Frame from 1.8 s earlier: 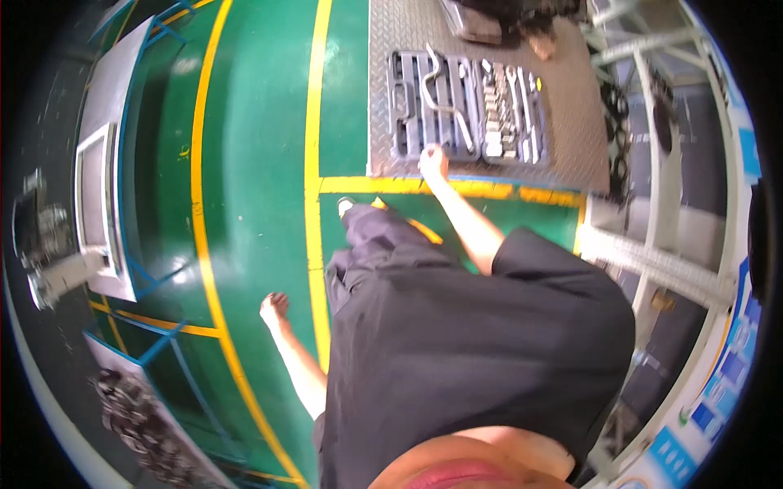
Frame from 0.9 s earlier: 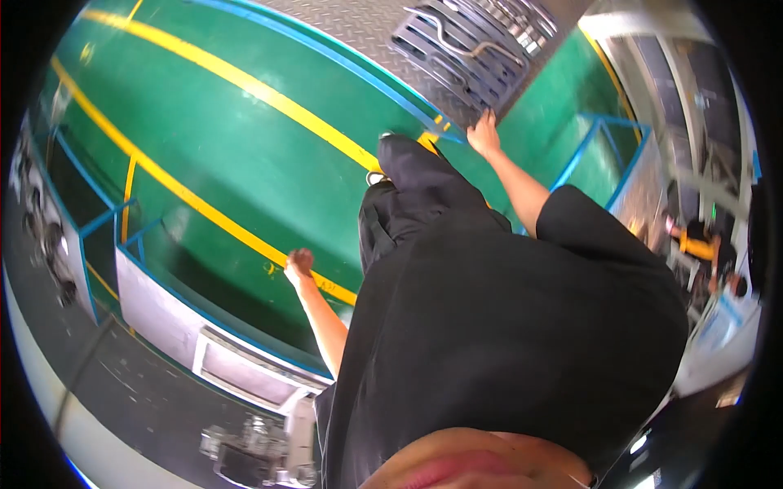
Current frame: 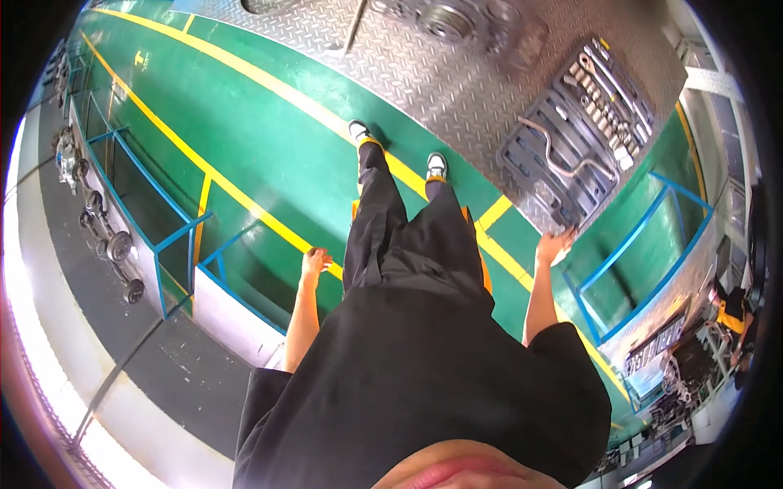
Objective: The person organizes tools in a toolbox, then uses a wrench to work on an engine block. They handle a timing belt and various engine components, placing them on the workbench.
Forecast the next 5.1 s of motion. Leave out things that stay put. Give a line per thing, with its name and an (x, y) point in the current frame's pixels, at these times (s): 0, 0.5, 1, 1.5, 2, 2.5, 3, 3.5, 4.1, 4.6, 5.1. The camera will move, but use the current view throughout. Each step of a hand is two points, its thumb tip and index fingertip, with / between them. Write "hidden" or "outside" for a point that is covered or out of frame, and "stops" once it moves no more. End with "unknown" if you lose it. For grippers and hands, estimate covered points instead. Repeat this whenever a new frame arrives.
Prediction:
L-shaped socket wrench: (354, 27) (354, 27) (378, 13) (363, 11) (319, 18) (464, 216) (552, 270) (645, 281) (670, 162) hidden hidden
small dark bolt: hidden outside outside outside outside (540, 233) (582, 351) (596, 385) (717, 253) (741, 158) hidden
left hand: (321, 248)/(326, 249) (346, 81)/(342, 79) (384, 47)/(372, 35) (364, 32)/(361, 33) (315, 59)/(311, 59) (410, 196)/(410, 192) (508, 250)/(509, 247) (623, 265)/(620, 258) (651, 169)/(639, 172) unknown
right hand: (554, 235)/(572, 227) (518, 273)/(518, 276) (473, 283)/(488, 277) (466, 286)/(483, 282) (446, 167)/(450, 158) (540, 260)/(534, 227) (585, 338)/(586, 333) (580, 373)/(579, 363) (711, 249)/(708, 246) (741, 156)/(738, 155) unknown

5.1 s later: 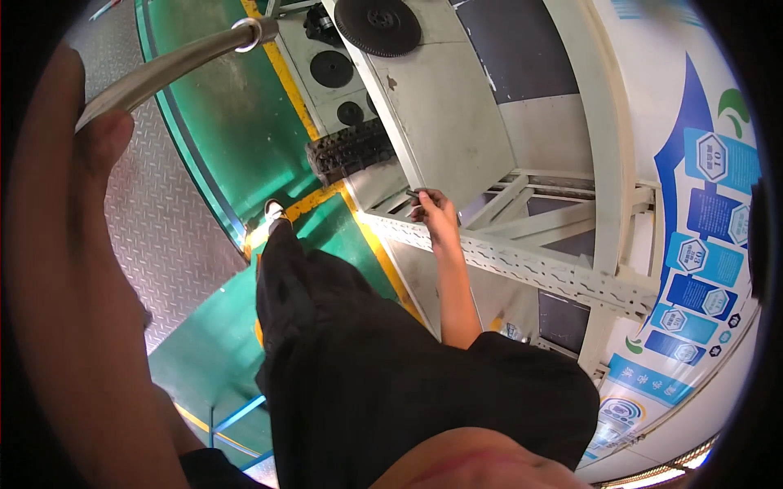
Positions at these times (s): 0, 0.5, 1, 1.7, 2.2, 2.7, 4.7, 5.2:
L-shaped socket wrench: (165, 70) hidden (134, 120) (270, 302) (323, 348) (340, 335) (57, 385) hidden
small dark bolt: (414, 193) (402, 98) (395, 30) (374, 27) hidden hidden hidden hidden
left hand: (171, 256)/(157, 259) (74, 68)/(54, 93) (130, 160)/(129, 184) (307, 337)/(322, 345) (332, 348)/(345, 350) (339, 333)/(348, 330) (56, 389)/(58, 394) unknown
right hand: (422, 193)/(416, 193) (407, 91)/(402, 96) (393, 27)/(392, 27) (371, 24)/(377, 22) (342, 146)/(348, 157) (175, 260)/(172, 256) (43, 310)/(45, 309) (44, 288)/(46, 287)

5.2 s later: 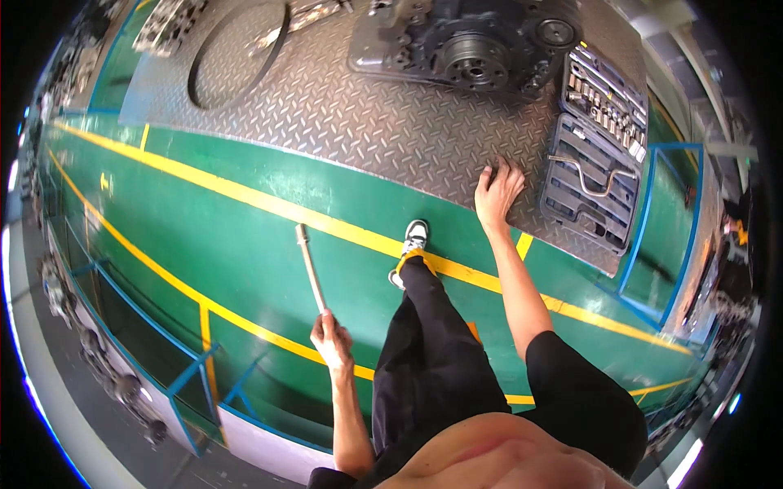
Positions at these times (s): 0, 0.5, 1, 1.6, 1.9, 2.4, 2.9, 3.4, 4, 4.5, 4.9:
L-shaped socket wrench: (312, 275) (364, 195) (382, 190) (357, 196) (313, 134) (299, 139) (345, 189) (349, 176) (399, 117) (375, 156) (375, 156)
left hand: (324, 311)/(333, 330) (358, 234)/(362, 258) (368, 230)/(372, 250) (346, 239)/(355, 251) (309, 166)/(311, 176) (293, 166)/(293, 170) (340, 228)/(348, 235) (342, 210)/(340, 215) (361, 130)/(351, 123) (293, 360)/(280, 364) (304, 369)/(289, 371)
right hand: (488, 168)/(500, 156) (486, 166)/(507, 156) (489, 162)/(509, 154) (495, 160)/(514, 151) (489, 160)/(509, 153) (490, 150)/(509, 148) (490, 144)/(510, 136) (493, 137)/(516, 134) (491, 137)/(513, 135) (496, 137)/(527, 135) (497, 135)/(528, 134)

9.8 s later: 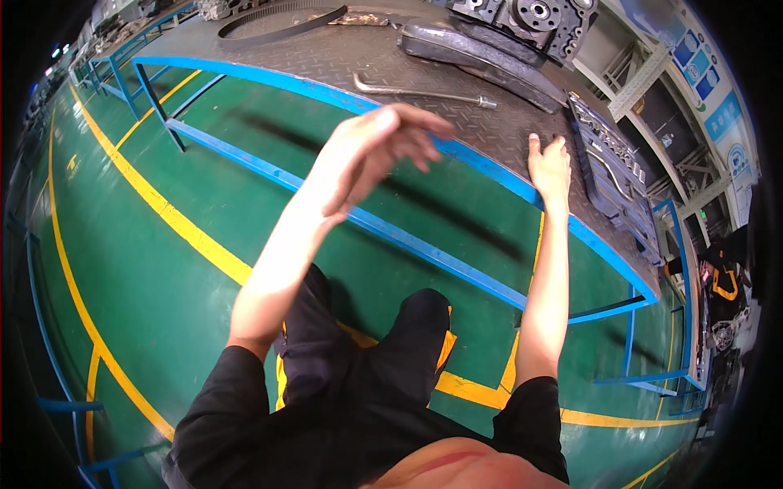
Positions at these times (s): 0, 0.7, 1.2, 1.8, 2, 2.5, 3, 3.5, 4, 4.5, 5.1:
L-shaped socket wrench: (422, 94) (432, 98) (429, 88) outside (322, 4) (330, 17) (330, 27) (330, 30) (326, 38) stops
small dark bolt: hidden hidden hidden hidden hidden hidden hidden (509, 267) (519, 132) (550, 195) (543, 213)
left hand: (382, 119)/(427, 117) (405, 101)/(397, 92) (405, 94)/(396, 92) (308, 0)/(303, 5) (305, 10)/(301, 14) (325, 15)/(328, 24) (338, 21)/(342, 30) (335, 25)/(335, 33) (334, 30)/(332, 35) (320, 36)/(321, 37) (320, 35)/(317, 35)
right hand: (533, 136)/(559, 139) (541, 147)/(562, 149) (546, 162)/(566, 162) (533, 199)/(546, 194) (527, 198)/(542, 191) (457, 345)/(465, 352) (412, 426)/(411, 419) (518, 271)/(514, 240) (526, 134)/(523, 108) (557, 193)/(566, 170) (554, 205)/(553, 179)

